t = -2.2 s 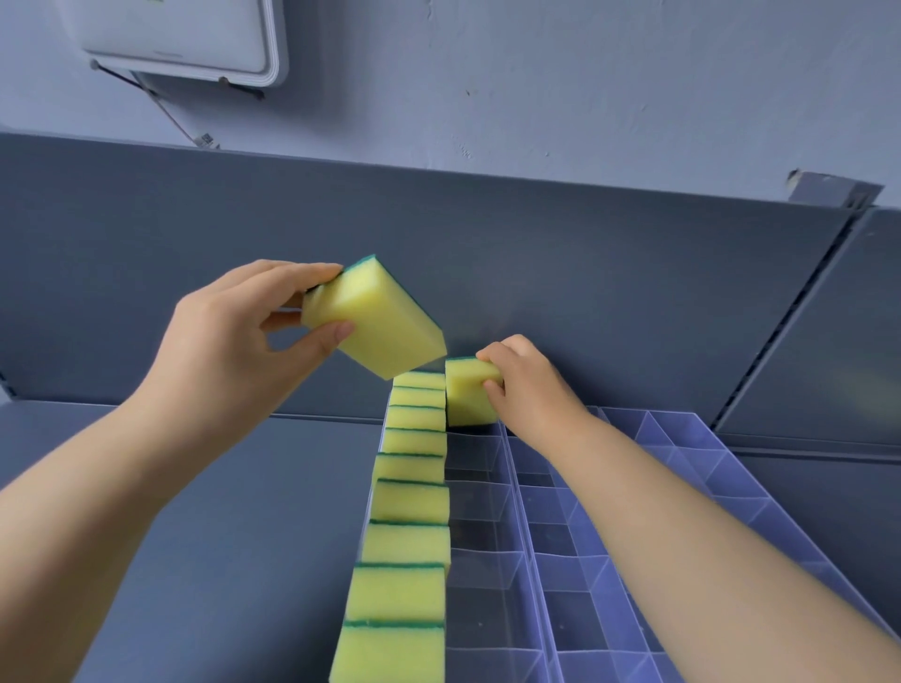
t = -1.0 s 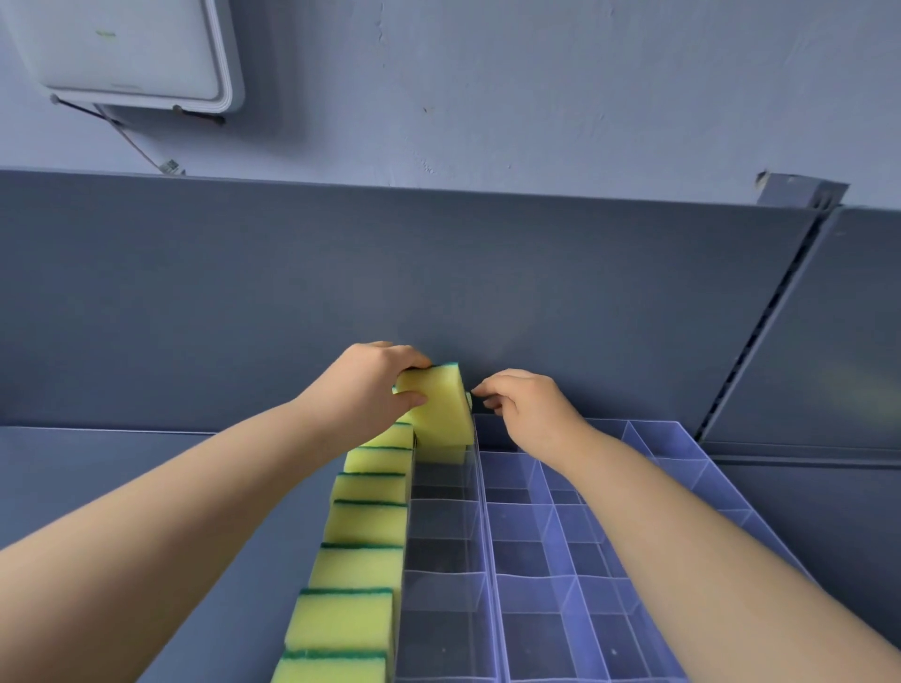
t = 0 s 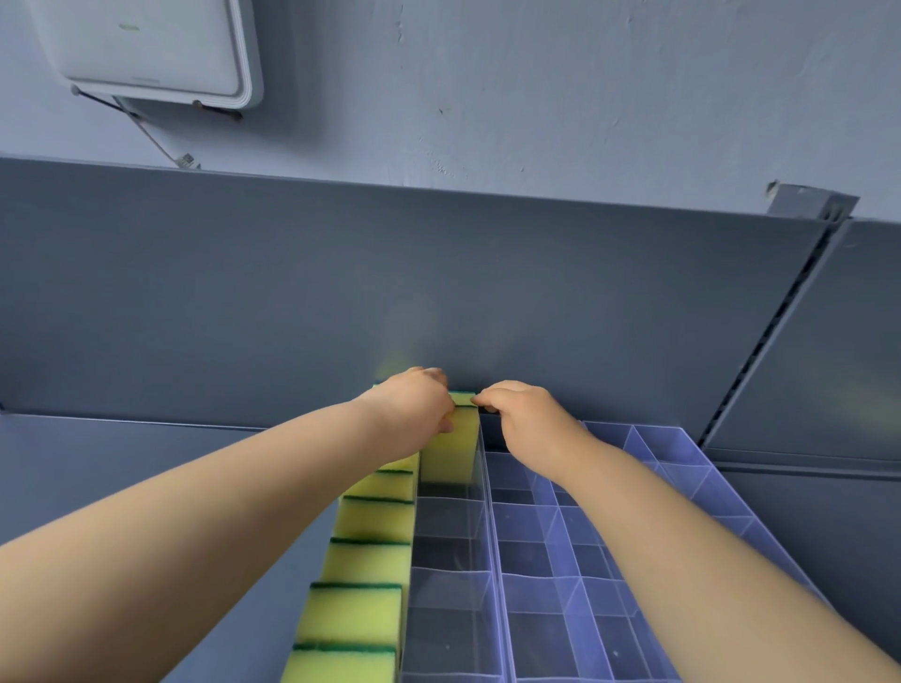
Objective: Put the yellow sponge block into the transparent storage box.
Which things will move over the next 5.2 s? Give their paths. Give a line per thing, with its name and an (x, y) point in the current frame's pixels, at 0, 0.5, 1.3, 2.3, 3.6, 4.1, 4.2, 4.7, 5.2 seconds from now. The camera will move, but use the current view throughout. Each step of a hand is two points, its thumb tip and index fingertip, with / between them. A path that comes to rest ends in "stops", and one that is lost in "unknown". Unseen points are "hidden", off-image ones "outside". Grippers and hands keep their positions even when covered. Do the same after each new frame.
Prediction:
left hand: (455, 414)/(439, 409) (432, 419)/(454, 395) outside outside outside outside outside outside outside
right hand: (514, 410)/(472, 393) (480, 419)/(451, 409) outside unknown

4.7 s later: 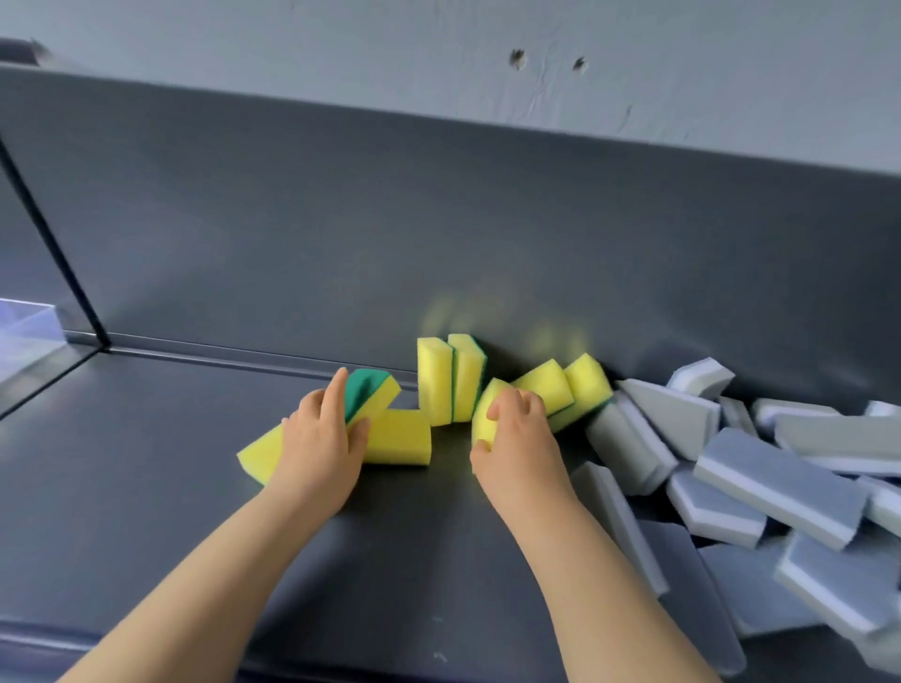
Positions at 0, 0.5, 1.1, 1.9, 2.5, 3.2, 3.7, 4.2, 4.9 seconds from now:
yellow sponge with green pad: (367, 396) (396, 372) (363, 397) (24, 586) outside outside outside outside outside
yellow sponge with green pad: (490, 413) (547, 399) (430, 426) (146, 599) outside outside outside outside outside
left hand: (363, 418)/(340, 369) (396, 383)/(376, 352) (375, 402)/(356, 372) outside outside outside outside outside outside
right hand: (491, 433)/(497, 414) (558, 435)/(568, 388) (444, 451)/(446, 391) (143, 624)/(143, 554) outside outside outside outside outside

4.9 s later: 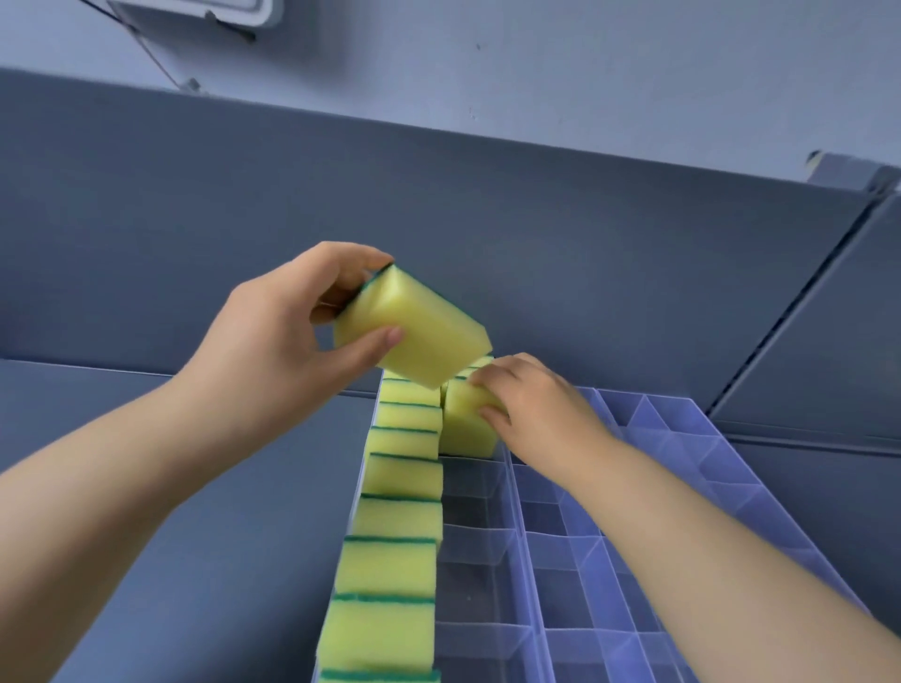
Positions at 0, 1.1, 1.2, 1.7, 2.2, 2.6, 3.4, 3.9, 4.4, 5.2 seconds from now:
yellow sponge with green pad: (411, 327) (473, 405) (478, 410) (481, 429) (473, 455) (479, 447) stops
left hand: (403, 336)/(399, 262) (469, 397)/(474, 352) (478, 401)/(484, 358) (491, 405)/(499, 376) (492, 424)/(486, 400) (515, 426)/(526, 395) outside outside outside outside
right hand: (481, 404)/(470, 372) (546, 395)/(486, 384) (544, 396)/(483, 387) (540, 400)/(480, 393) (536, 399)/(475, 384) (570, 401)/(519, 370) outside unknown

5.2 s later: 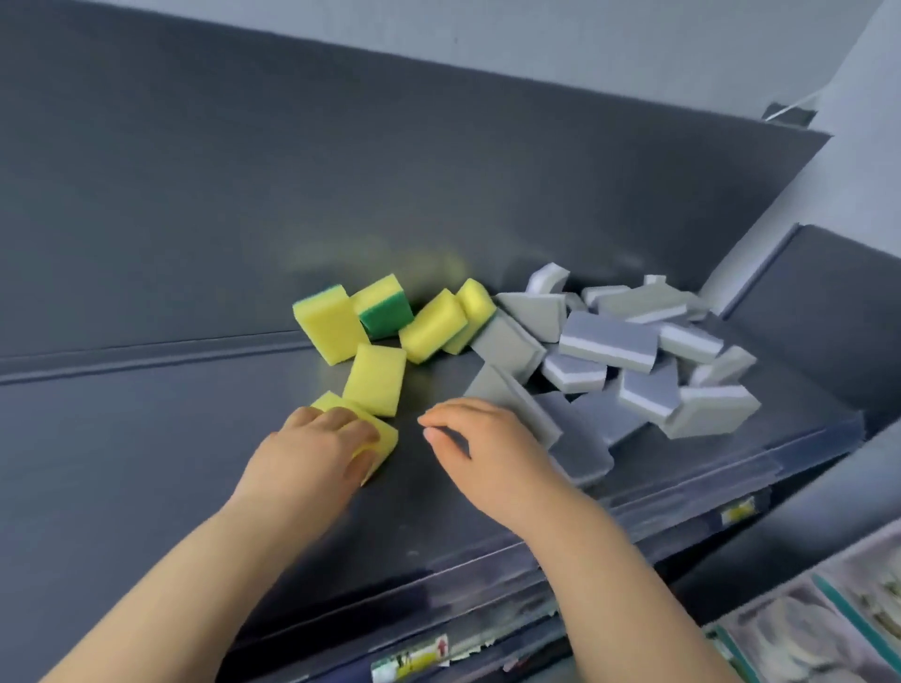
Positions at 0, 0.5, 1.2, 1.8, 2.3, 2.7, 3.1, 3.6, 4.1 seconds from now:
yellow sponge with green pad: (359, 432) (288, 450) (315, 424) (348, 425) (36, 624) hidden hidden hidden hidden
yellow sponge with green pad: (376, 379) (362, 401) (417, 413) (426, 353) (213, 506) hidden hidden hidden hidden
left hand: (378, 445)/(383, 424) (340, 442)/(303, 411) (345, 455)/(306, 359) (378, 410)/(369, 386) outside unknown
right hand: (429, 426)/(416, 417) (388, 386)/(327, 373) (423, 407)/(399, 385) (447, 364)/(442, 329) (231, 538)/(212, 483) unknown

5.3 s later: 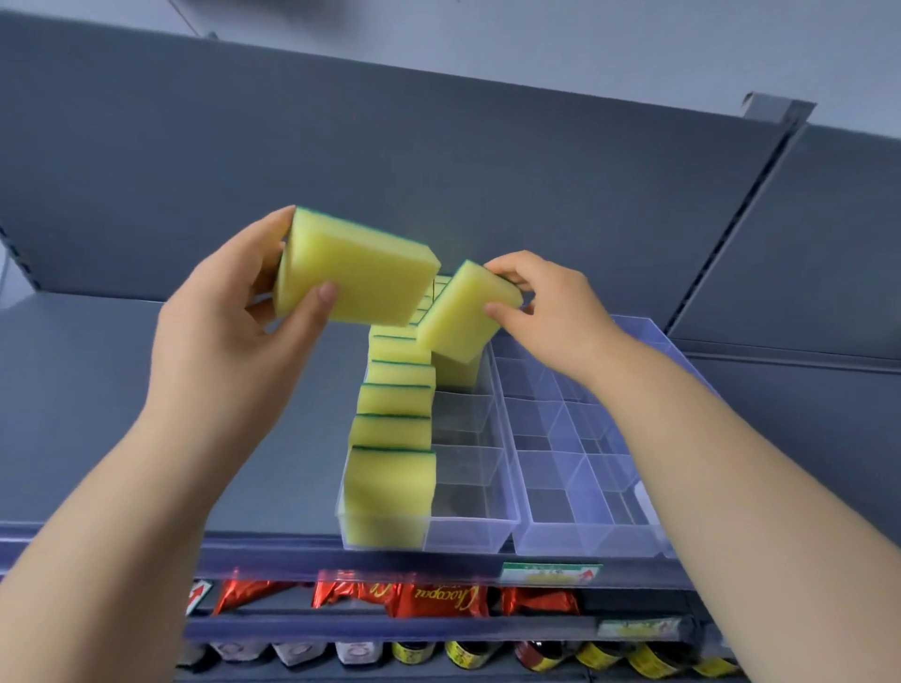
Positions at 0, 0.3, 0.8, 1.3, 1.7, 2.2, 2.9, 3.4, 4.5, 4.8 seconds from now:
yellow sponge with green pad: (355, 272) (352, 264) (369, 276) (469, 306) (467, 341) (463, 360) (466, 387) hidden hidden hidden
yellow sponge with green pad: (469, 311) (483, 322) (468, 352) (467, 374) (469, 392) hidden hidden hidden hidden hidden
left hand: (326, 286)/(315, 208) (319, 275)/(306, 204) (341, 289)/(325, 216) (442, 309)/(444, 262) (448, 330)/(459, 291) (458, 331)/(469, 306) (473, 350)/(479, 341) (519, 417)/(536, 388) outside outside
right hand: (487, 303)/(482, 269) (499, 308)/(487, 277) (471, 340)/(464, 311) (485, 341)/(482, 340) (533, 327)/(478, 327) (537, 338)/(469, 333) (528, 354)/(468, 342) (564, 424)/(528, 393) outside outside

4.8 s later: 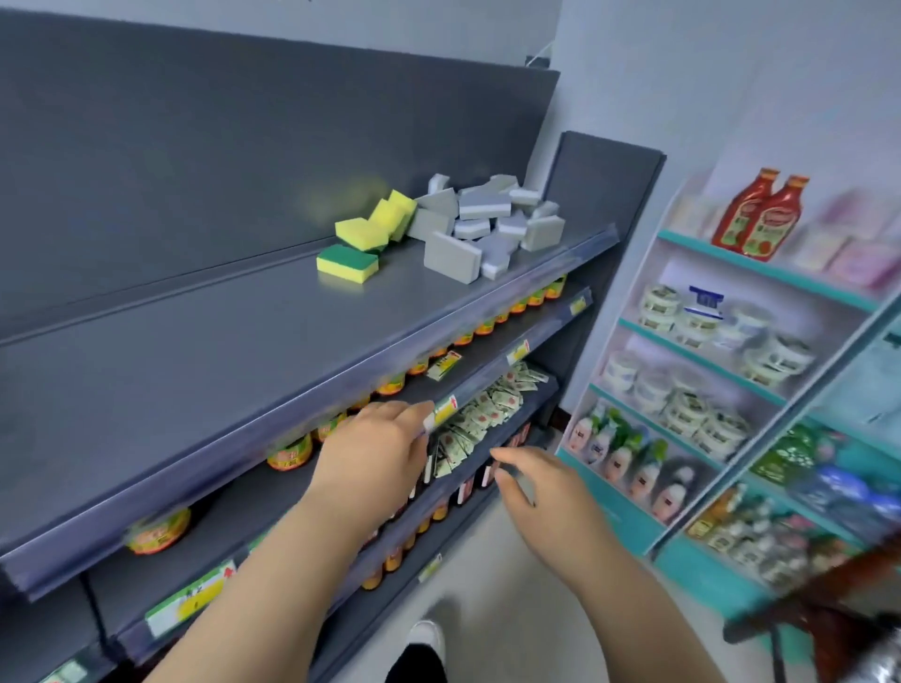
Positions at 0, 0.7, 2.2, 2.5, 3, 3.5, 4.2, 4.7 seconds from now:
yellow sponge with green pad: (348, 263) (348, 263) (334, 223) (342, 227) (356, 214) (370, 225) (214, 411) outside
yellow sponge with green pad: (362, 234) (362, 234) (360, 200) (382, 199) (396, 202) (412, 202) (298, 356) outside
left hand: (420, 439)/(428, 404) (384, 257)/(380, 243) (328, 209)/(305, 185) (328, 207)/(321, 189) (360, 211)/(343, 175) (378, 225)/(361, 202) (239, 410)/(180, 402) outside
right hand: (496, 467)/(487, 442) (467, 235)/(457, 226) (378, 199)/(352, 187) (404, 203)/(380, 188) (407, 208)/(391, 176) (428, 209)/(414, 188) (313, 360)/(279, 330) outside

